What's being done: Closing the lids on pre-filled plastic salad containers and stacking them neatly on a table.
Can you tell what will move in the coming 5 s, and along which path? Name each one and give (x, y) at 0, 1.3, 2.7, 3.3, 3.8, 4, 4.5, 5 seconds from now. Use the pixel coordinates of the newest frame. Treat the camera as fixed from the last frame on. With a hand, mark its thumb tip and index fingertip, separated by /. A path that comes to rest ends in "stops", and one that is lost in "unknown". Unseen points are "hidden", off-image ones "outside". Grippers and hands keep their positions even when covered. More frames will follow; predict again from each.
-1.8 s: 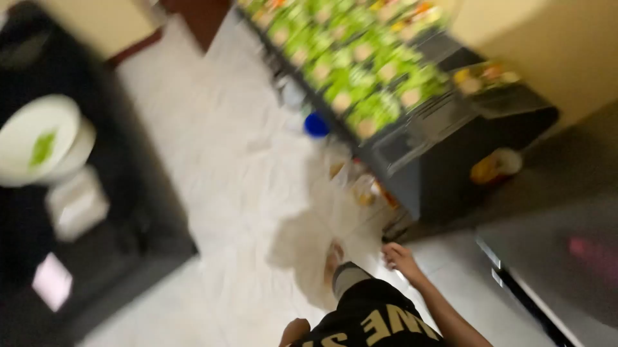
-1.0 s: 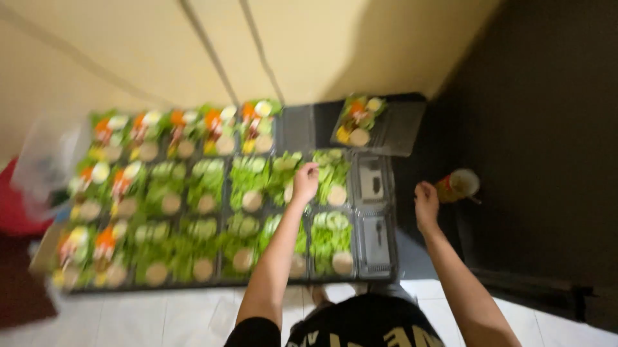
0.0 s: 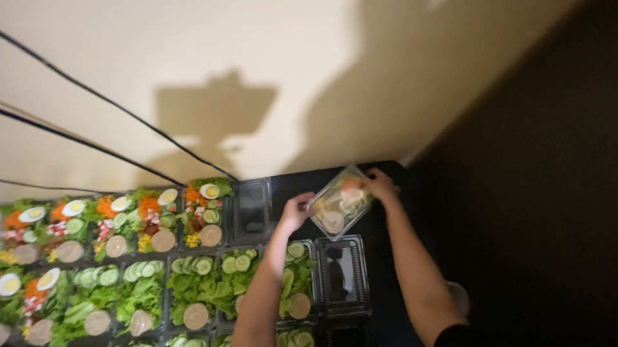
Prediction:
clear plastic salad container: (342, 201) (359, 198) (376, 201) stops
clear plastic salad container: (208, 214) (208, 214) (193, 217) (189, 232) (286, 204) (287, 205) (280, 207) (282, 209)
left hand: (316, 210)/(313, 194) (327, 223)/(320, 184) (190, 235)/(174, 239) (162, 254)/(162, 240) (267, 202)/(263, 194) (267, 202)/(262, 192) (276, 207)/(277, 191) (275, 208)/(279, 186)
right hand: (360, 177)/(367, 174) (371, 180)/(374, 173) (202, 235)/(197, 230) (249, 212)/(244, 209) (335, 180)/(334, 178) (322, 197)/(321, 192) (307, 186)/(310, 194) (323, 175)/(312, 174)

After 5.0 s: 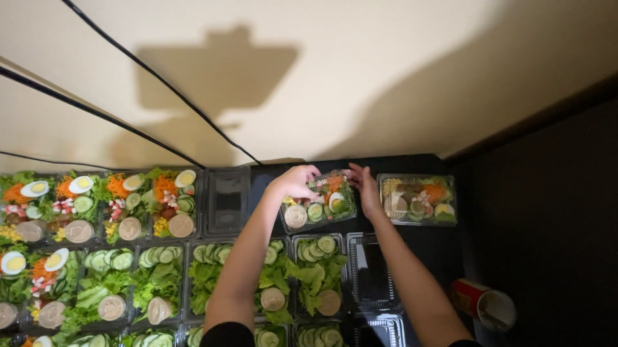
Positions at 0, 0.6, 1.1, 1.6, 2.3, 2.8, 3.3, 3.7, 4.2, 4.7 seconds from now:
clear plastic salad container: (319, 201) (315, 201) (321, 199) (320, 197) (319, 198) (314, 198) (328, 196) (403, 201) (428, 203) (418, 187)
left hand: (317, 202)/(319, 178) (314, 201)/(310, 181) (317, 198)/(313, 174) (317, 193)/(313, 175) (295, 177)/(295, 174) (293, 222)/(285, 180) (301, 229)/(291, 178) (352, 209)/(367, 161) (453, 172)/(463, 157) (258, 215)/(241, 206)
right hand: (366, 167)/(351, 165) (366, 164)/(349, 157) (362, 171)/(354, 172) (345, 160)/(333, 160) (342, 167)/(341, 162) (324, 186)/(327, 170) (344, 176)/(347, 165) (448, 192)/(452, 179) (397, 230)/(406, 226) (430, 192)/(418, 200)

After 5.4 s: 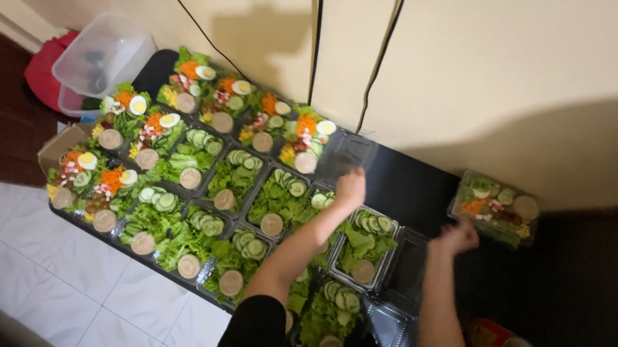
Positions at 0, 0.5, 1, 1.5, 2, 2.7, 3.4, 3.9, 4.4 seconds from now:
clear plastic salad container: (307, 143) (356, 169) (384, 176) (387, 172) (384, 172) (384, 173) (386, 172) (387, 173) (407, 190)
clear plastic salad container: (265, 123) (313, 149) (334, 153) stops
clear plastic salad container: (227, 104) (273, 128) (297, 137) stops
clear plastic salad container: (188, 87) (232, 108) (255, 119) stops
left hand: (358, 179)/(359, 178) (413, 209)/(414, 207) (371, 156)/(379, 147) (361, 157)/(380, 148) (366, 160)/(379, 155) (357, 164)/(357, 167) (388, 160)/(371, 159) (389, 168)/(373, 158) (409, 174)/(401, 165)
right hand: (466, 220)/(471, 228) (414, 195)/(416, 187) (440, 178)/(430, 178) (405, 197)/(415, 178) (380, 200)/(399, 174) (389, 201)/(405, 173) (388, 202)/(403, 173) (389, 202)/(407, 175) (421, 229)/(462, 201)

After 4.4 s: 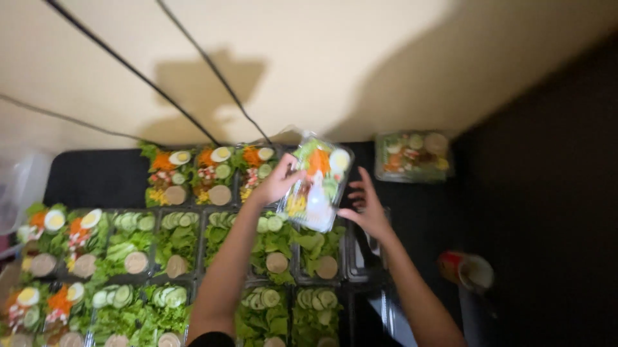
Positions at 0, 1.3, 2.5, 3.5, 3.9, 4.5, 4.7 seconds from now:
clear plastic salad container: (317, 183) (437, 343) (434, 343) (432, 346) (433, 342) (428, 332) (430, 338)
left hand: (304, 172)/(294, 168) outside (451, 305)/(457, 307) (447, 311)/(450, 307) (438, 302)/(445, 300) (433, 290)/(439, 291) (434, 295)/(441, 300)
right hand: (340, 212)/(364, 171) outside outside outside outside outside outside

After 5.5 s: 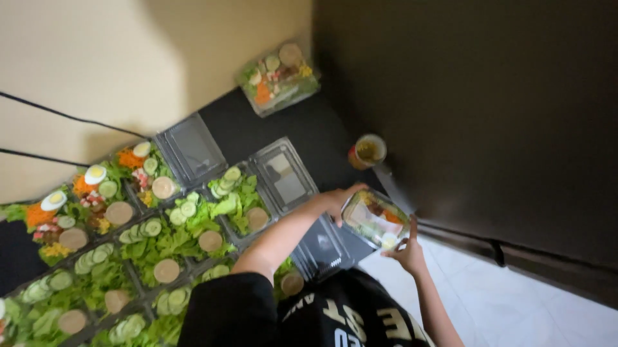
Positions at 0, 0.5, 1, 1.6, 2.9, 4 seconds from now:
clear plastic salad container: (377, 220) (306, 183) (278, 70) (264, 61) (276, 67) (276, 67)
clear plastic salad container: (150, 175) (150, 175) (150, 175) (150, 175) (184, 154) (206, 158)
left hand: (338, 229)/(364, 186) (262, 227)/(255, 163) (241, 110)/(219, 99) (216, 105)/(208, 103) (200, 131)/(196, 141) (163, 175)/(149, 171)
right hand: (381, 255)/(413, 217) (337, 210)/(348, 184) (312, 58)/(316, 52) (288, 43)/(287, 27) (209, 129)/(205, 123) (223, 174)/(221, 158)

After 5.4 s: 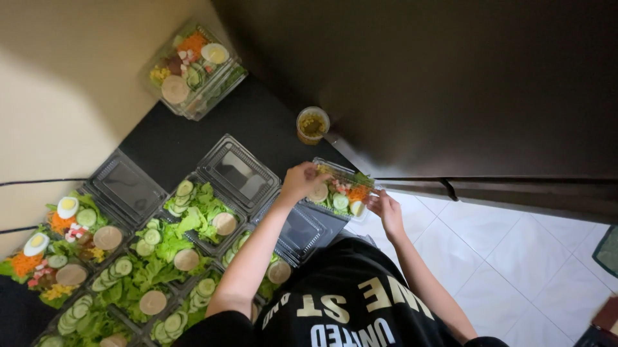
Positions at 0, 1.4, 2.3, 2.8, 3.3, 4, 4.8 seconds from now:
clear plastic salad container: (340, 190) (331, 192) (337, 196) (339, 199) (257, 189) (188, 120) (170, 55)
left hand: (330, 178)/(317, 170) (311, 178)/(297, 165) (310, 202)/(319, 170) (306, 216)/(322, 166) (216, 226)/(190, 176) (142, 81)/(129, 73) (165, 93)/(131, 69)
right hand: (383, 190)/(370, 191) (363, 180)/(371, 173) (354, 229)/(373, 185) (359, 230)/(378, 183) (301, 225)/(298, 149) (195, 124)/(192, 94) (227, 35)/(227, 48)

